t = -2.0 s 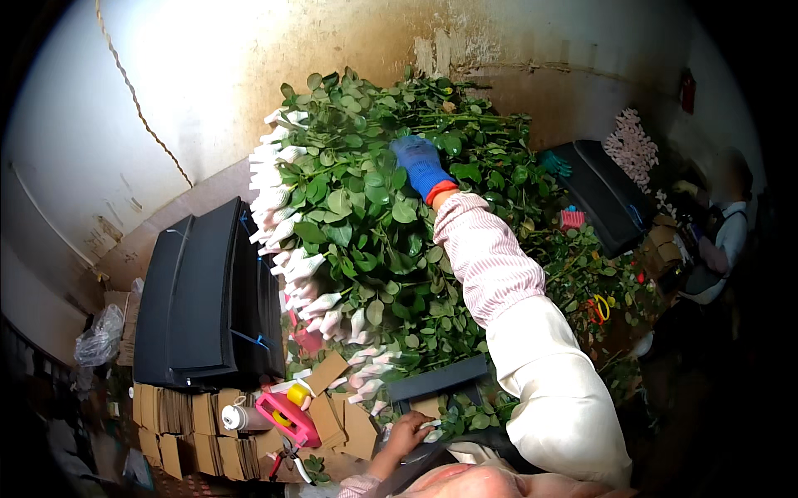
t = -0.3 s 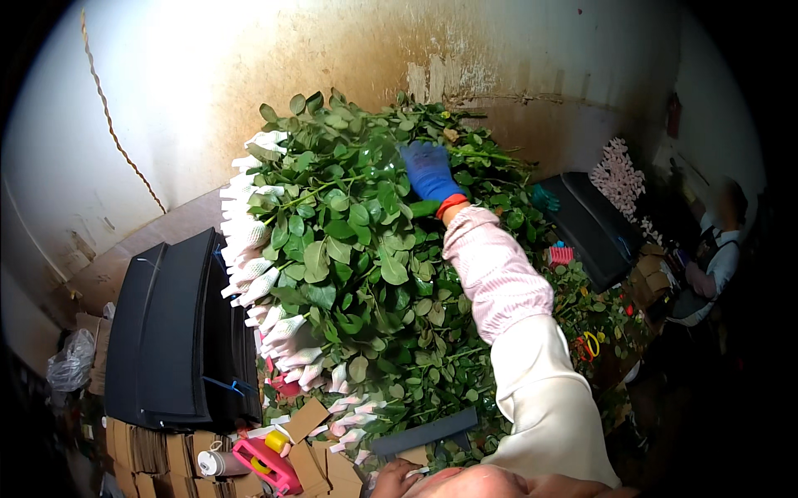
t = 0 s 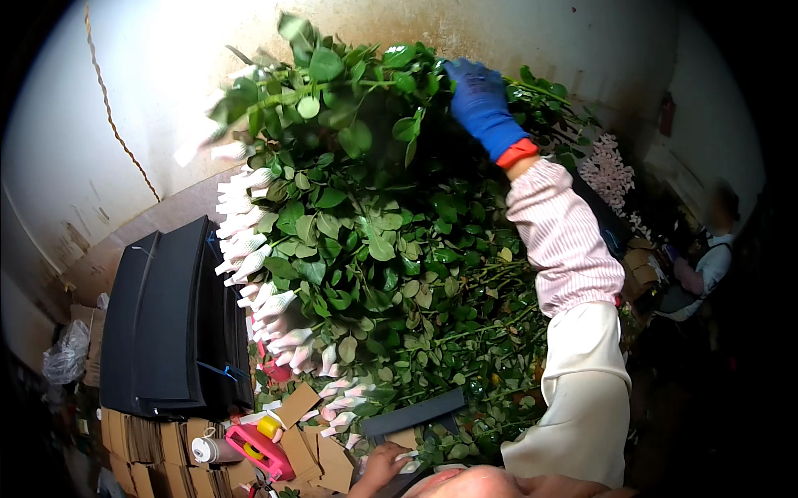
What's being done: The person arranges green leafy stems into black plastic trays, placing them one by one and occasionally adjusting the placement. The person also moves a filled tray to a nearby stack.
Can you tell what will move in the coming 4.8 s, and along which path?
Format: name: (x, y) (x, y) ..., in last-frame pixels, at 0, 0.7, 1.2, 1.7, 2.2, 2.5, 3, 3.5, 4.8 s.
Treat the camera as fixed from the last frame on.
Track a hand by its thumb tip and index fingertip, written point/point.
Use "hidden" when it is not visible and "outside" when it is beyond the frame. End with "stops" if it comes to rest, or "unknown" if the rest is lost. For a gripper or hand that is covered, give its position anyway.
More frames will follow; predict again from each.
leafy rose with netted bud: hidden hidden hidden (407, 179) (466, 281) (465, 425) (474, 435) stops
leafy rose with netted bud: hidden hidden hidden hidden hidden hidden hidden (409, 194) (427, 251)
right hand: (453, 89)/(439, 74) (437, 239)/(432, 221) (409, 207)/(402, 197) (410, 181)/(408, 167) (485, 285)/(472, 276) (480, 412)/(469, 405) (469, 370)/(468, 360) (401, 201)/(405, 185) (467, 257)/(461, 231)

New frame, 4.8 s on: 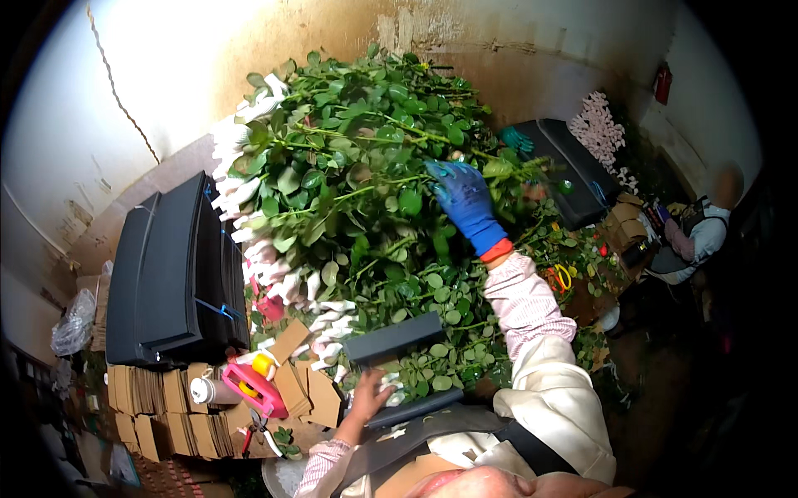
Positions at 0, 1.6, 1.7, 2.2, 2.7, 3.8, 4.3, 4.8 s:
leafy rose with netted bud: (399, 181) (420, 226) (411, 225) (431, 196) (434, 333) (457, 357) (442, 346) (447, 346)
white foam bud nets: hidden hidden hidden hidden hidden hidden (363, 372) (338, 380)
left hand: (393, 389)/(384, 374) (383, 379)/(377, 362) (383, 379)/(376, 362) (386, 379)/(376, 363) (386, 381)/(377, 367) (373, 369)/(369, 369) (366, 370)/(359, 371) (341, 372)/(341, 378)
right hand: (437, 187)/(429, 161) (471, 260)/(482, 255) (469, 256)/(480, 252) (515, 212)/(507, 197) (547, 290)/(537, 282) (407, 357)/(410, 356) (410, 360)/(414, 349) (412, 365)/(414, 349)

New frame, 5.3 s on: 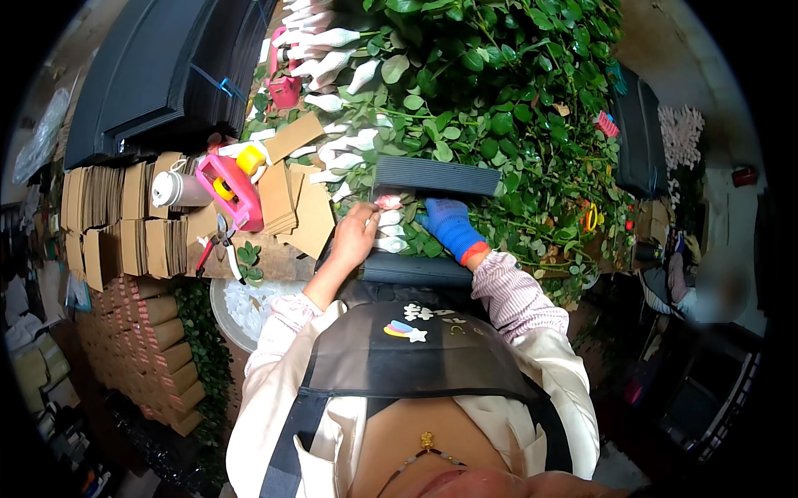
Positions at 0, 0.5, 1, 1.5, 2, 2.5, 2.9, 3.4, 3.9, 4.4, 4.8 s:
white foam bud nets: (369, 222) (374, 226) (343, 239) (368, 238) hidden hidden hidden hidden hidden hidden hidden
left hand: (376, 215)/(375, 212) (384, 227)/(369, 224) (353, 239)/(341, 246) (370, 232)/(367, 238) (310, 292)/(299, 293) (390, 242)/(373, 204) (395, 234)/(379, 206) (394, 227)/(384, 207) (392, 224)/(372, 198) (391, 224)/(374, 195) (392, 213)/(376, 199)
right hand: (415, 219)/(427, 202) (418, 238)/(432, 207) (425, 228)/(437, 205) (414, 242)/(419, 237) (413, 240)/(417, 237) (402, 234)/(409, 224) (406, 240)/(407, 230) (404, 225)/(406, 221) (407, 214)/(409, 203) (408, 222)/(409, 205) (411, 221)/(405, 206)

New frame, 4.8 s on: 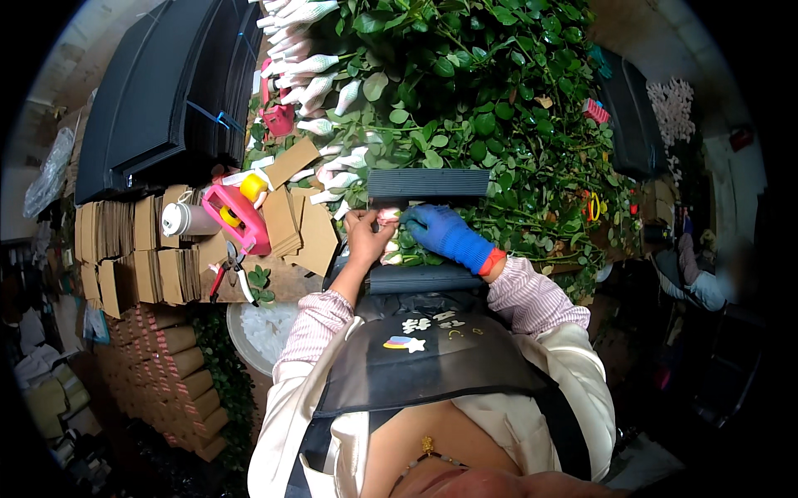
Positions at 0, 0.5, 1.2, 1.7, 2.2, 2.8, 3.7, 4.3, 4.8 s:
black corrugated sheet: (140, 100) (140, 100) (128, 101) (369, 131) (429, 144) (444, 141) (430, 174) stops
brown cardboard piece: hidden hidden (314, 233) (314, 233) (314, 233) (314, 233) (315, 238) (408, 236) (401, 235)
left hand: (395, 226)/(379, 215) (395, 227)/(378, 214) (180, 145)/(164, 134) (386, 257)/(374, 239) (378, 249)/(362, 264) (413, 255)/(414, 219) (416, 248)/(417, 225) (410, 244)/(417, 225) (390, 246)/(399, 233)
right hand: (412, 231)/(406, 218) (406, 224)/(399, 211) (406, 255)/(396, 233) (427, 217)/(425, 206) (439, 251)/(439, 239) (413, 242)/(408, 218) (333, 229)/(325, 206) (423, 236)/(427, 240) (411, 235)/(421, 239)

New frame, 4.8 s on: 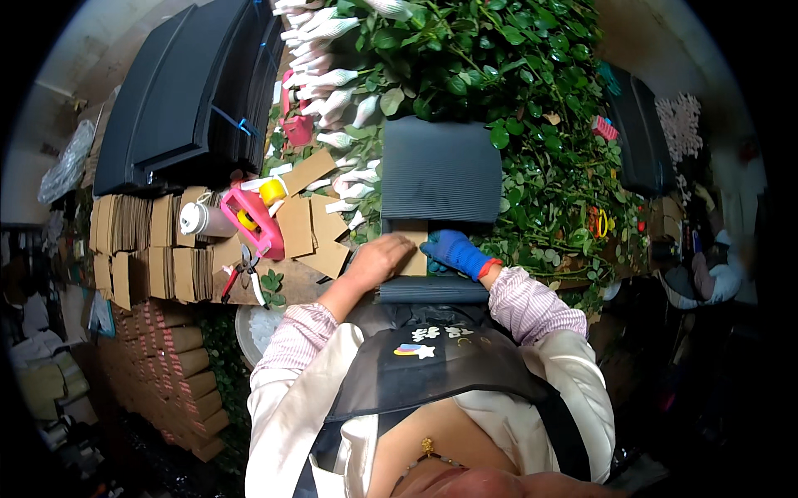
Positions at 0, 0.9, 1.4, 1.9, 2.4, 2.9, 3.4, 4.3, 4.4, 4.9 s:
leafy rose with netted bud: hidden (516, 92) (653, 73) (512, 256) (550, 269) stops
leafy rose with netted bud: hidden hidden hidden (468, 89) (468, 89) (552, 25) (560, 25) (543, 114) (521, 152) (467, 142)
left hand: (399, 257)/(408, 244) (397, 260)/(399, 254) (397, 258)/(399, 252) (403, 271)/(383, 220) (394, 275)/(406, 259) stops
right hand: (420, 247)/(429, 251) (508, 148)/(510, 132) (583, 88)/(596, 62) (547, 279)/(538, 261) (517, 135)/(527, 109) (584, 69)/(570, 41) (583, 64)/(568, 41) (538, 136)/(538, 120) (543, 172)/(542, 151) (442, 150)/(430, 135)

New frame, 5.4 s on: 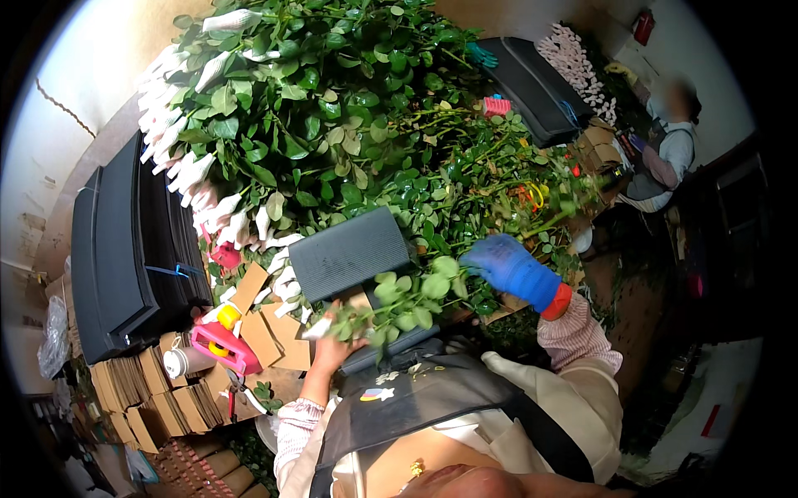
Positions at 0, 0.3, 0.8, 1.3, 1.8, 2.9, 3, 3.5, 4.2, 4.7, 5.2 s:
leafy rose with netted bud: (455, 274) (457, 286) (429, 290) (429, 290) (429, 290) (429, 290) (429, 290) (429, 290) hidden hidden hidden
leafy rose with netted bud: hidden hidden (332, 54) (356, 39) (354, 94) (349, 160) (339, 195) hidden hidden hidden hidden
leafy rose with netted bud: hidden hidden hidden hidden hidden hidden hidden (341, 95) (382, 279) (438, 286) hidden
left hand: (367, 344)/(346, 307) (368, 343)/(339, 299) (362, 328)/(354, 318) (366, 329)/(358, 320) (366, 331)/(360, 322) (362, 330)/(354, 322) (362, 331)/(354, 323) (366, 329)/(358, 321) (366, 331)/(359, 319) (368, 328)/(355, 304) (362, 321)/(351, 300)
right hand: (472, 270)/(465, 262) (480, 277)/(473, 268) (382, 201)/(375, 193) (367, 41)/(378, 2) (396, 66)/(378, 46) (356, 163)/(336, 152) (358, 201)/(335, 193) (339, 112)/(326, 94) (398, 267)/(376, 264) (446, 285)/(433, 273) outside

